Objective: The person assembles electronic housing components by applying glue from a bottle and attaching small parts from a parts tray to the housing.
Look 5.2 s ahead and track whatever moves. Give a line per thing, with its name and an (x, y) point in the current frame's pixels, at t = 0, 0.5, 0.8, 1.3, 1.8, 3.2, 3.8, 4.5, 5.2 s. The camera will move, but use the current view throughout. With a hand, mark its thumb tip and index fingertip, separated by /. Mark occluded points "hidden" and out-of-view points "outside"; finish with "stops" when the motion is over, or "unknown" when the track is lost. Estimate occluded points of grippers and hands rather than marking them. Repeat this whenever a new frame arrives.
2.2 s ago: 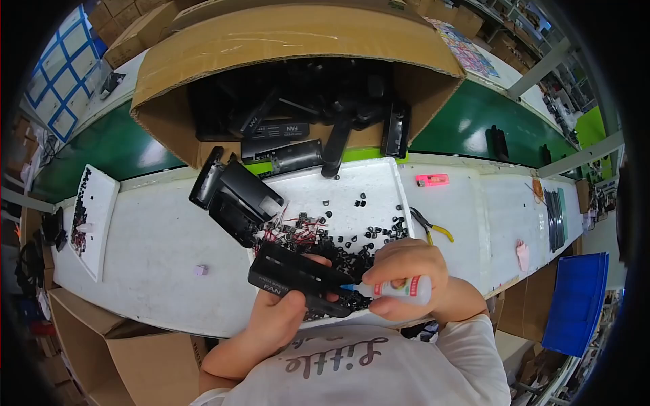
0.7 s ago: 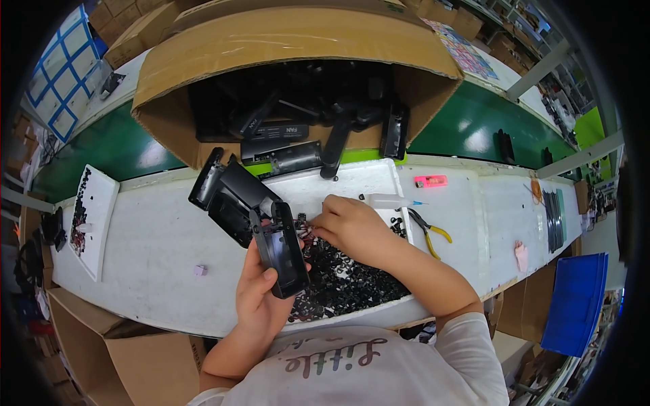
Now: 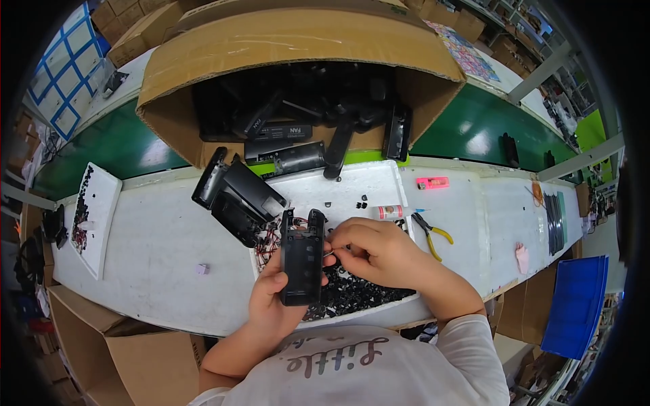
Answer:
black plastic fan housing: (302, 258) (328, 270) (332, 273) (338, 272) (336, 261) (447, 134) stops
black plastic fan housing: (237, 219) (237, 219) (237, 219) (237, 219) (237, 219) (234, 243) (307, 275) (296, 273) (333, 270)
small part with red wires: (330, 252) (338, 255) (348, 252) (349, 253) (344, 235) hidden hidden hidden hidden
left hand: (280, 274)/(308, 234) (321, 289)/(329, 247) (323, 291)/(330, 250) (331, 293)/(339, 252) (322, 268)/(341, 239) (258, 250)/(228, 223) (294, 256)/(304, 239) (259, 244)/(326, 243) (343, 300)/(324, 245)
right hand: (341, 255)/(337, 248) (350, 257)/(345, 250) (352, 259)/(354, 253) (353, 255)/(355, 248) (359, 252)/(352, 226) (366, 276)/(367, 260) (344, 254)/(336, 239) (347, 255)/(344, 241) (341, 272)/(343, 262)

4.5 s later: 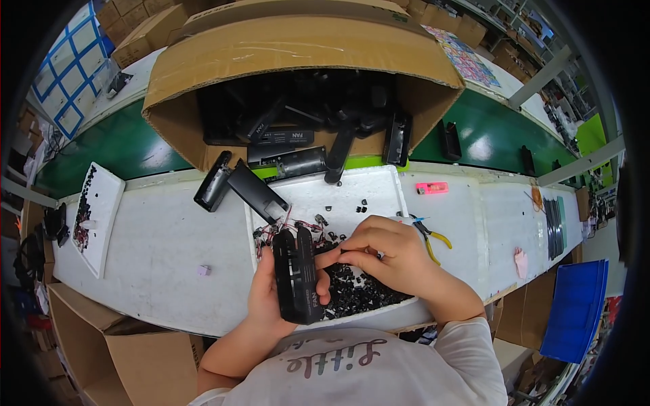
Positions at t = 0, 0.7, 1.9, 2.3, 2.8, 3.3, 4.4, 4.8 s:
white glue bottle with blue nozzle: (400, 221) (400, 221) (400, 221) (400, 221) (391, 228) (408, 264) (416, 202) (390, 208)
black plastic fan housing: (297, 275) (333, 273) (335, 284) (329, 281) (322, 282) (326, 292) (308, 290) (285, 279)
left hand: (261, 246)/(327, 247) (342, 303)/(325, 249) (346, 305)/(324, 255) (341, 302)/(322, 251) (315, 273)/(321, 247) (314, 274)/(333, 261) (292, 270)/(296, 246) (276, 280)/(294, 236)
right hand: (347, 259)/(344, 244) (340, 275)/(343, 265) (333, 277)/(342, 267) (335, 271)/(344, 263) (397, 229)/(402, 216) (373, 281)/(379, 261) (412, 208)/(417, 198) (400, 214)/(398, 197)

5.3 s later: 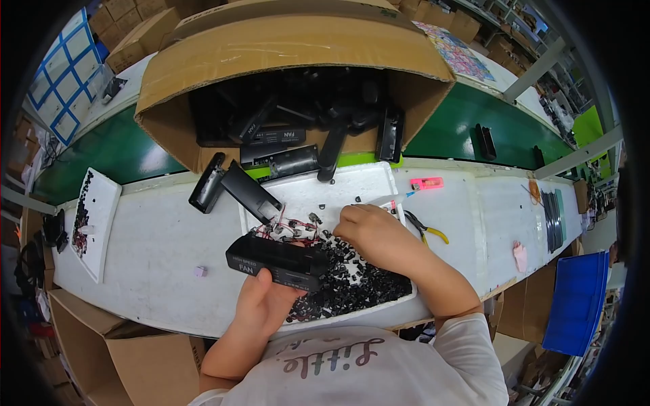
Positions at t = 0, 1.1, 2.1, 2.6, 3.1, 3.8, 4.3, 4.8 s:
white glue bottle with blue nozzle: (386, 203) (386, 203) (386, 203) (386, 212) (402, 283) (408, 287) (400, 205) (381, 173)
black plastic fan housing: (276, 263) (288, 272) (321, 307) (298, 271) (298, 277) (297, 277) (297, 257) (305, 263)
left hand: (261, 271)/(290, 240) (271, 279)/(319, 256) (347, 313)/(331, 266) (302, 285)/(305, 248) (316, 303)/(309, 248) (317, 301)/(301, 245) (270, 294)/(284, 231) (275, 262)/(297, 243)
right hand: (345, 239)/(345, 234) (359, 265)/(347, 256) (344, 276)/(353, 265) (401, 212)/(395, 198) (372, 300)/(363, 268) (372, 276)/(375, 253) (402, 219)/(400, 206) (372, 241)/(369, 235)

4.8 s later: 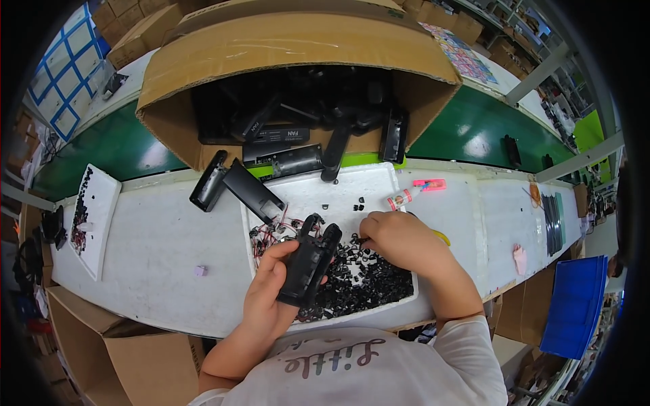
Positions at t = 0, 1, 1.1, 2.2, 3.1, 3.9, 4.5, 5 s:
black plastic fan housing: (308, 264) (323, 269) (323, 269) (324, 270) (452, 131) (484, 141) stops
black plastic fan housing: (394, 135) (394, 135) (394, 135) (394, 135) (394, 135) (344, 149) (351, 187) (363, 203)
left hand: (276, 263)/(298, 243) (306, 269)/(316, 242) (307, 270)/(315, 241) (309, 264)/(318, 235) (285, 239)/(285, 208) (241, 100)/(220, 82) (229, 78)/(227, 68) (229, 79)/(227, 69)
right hand: (373, 241)/(370, 235) (343, 255)/(343, 247) (343, 254)/(343, 247) (350, 250)/(341, 227) (447, 144)/(452, 145) (347, 152)/(347, 132) (345, 197)/(341, 172) (318, 136)/(346, 79)

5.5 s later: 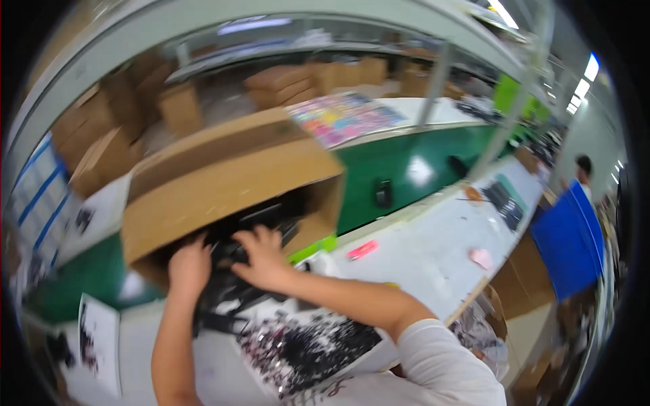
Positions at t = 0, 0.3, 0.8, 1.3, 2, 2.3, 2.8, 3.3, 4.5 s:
black plastic fan housing: hidden hidden hidden hidden (189, 376) (189, 376) outside (165, 373) (171, 375)
left hand: (203, 249)/(199, 238) (187, 295)/(180, 282) (183, 278)/(166, 262) (168, 278)/(168, 267) (292, 404)/(301, 392) (292, 405)/(286, 393) outside (170, 369)/(154, 364) (278, 336)/(267, 316)
right hand: (235, 272)/(235, 237) (236, 288)/(225, 254) (251, 208)/(262, 195) (209, 263)/(211, 250) (221, 283)/(214, 261) (279, 321)/(265, 300) (279, 329)/(252, 298) (226, 323)/(203, 294) (274, 310)/(266, 301)

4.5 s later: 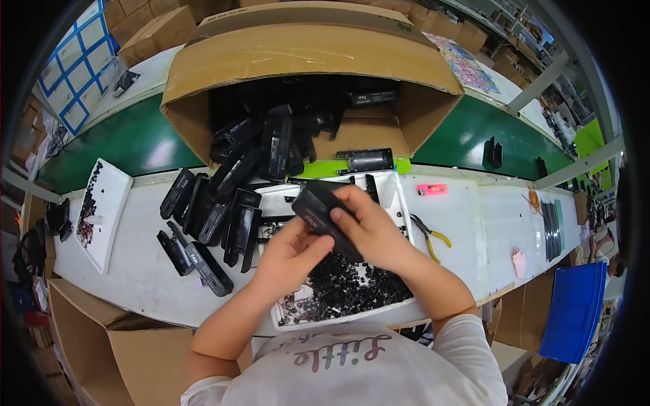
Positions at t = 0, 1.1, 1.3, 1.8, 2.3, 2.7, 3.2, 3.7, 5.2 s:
black plastic fan housing: (330, 218) (283, 252) (284, 253) (328, 287) (320, 303) (313, 268) (331, 283) (338, 291) (334, 265)
left hand: (325, 241)/(321, 213) (288, 273)/(268, 225) (283, 279)/(273, 226) (305, 298)/(334, 252) (281, 287)/(346, 262) (298, 303)/(316, 241) (331, 309)/(320, 241) (347, 310)/(337, 257) (322, 264)/(333, 231)
right hand: (335, 209)/(329, 196) (352, 259)/(341, 245) (354, 248)/(345, 235) (348, 260)/(345, 253) (352, 266)/(347, 258) (359, 276)/(356, 263) (346, 276)/(346, 267) (341, 281)/(347, 275) (396, 205)/(390, 194)

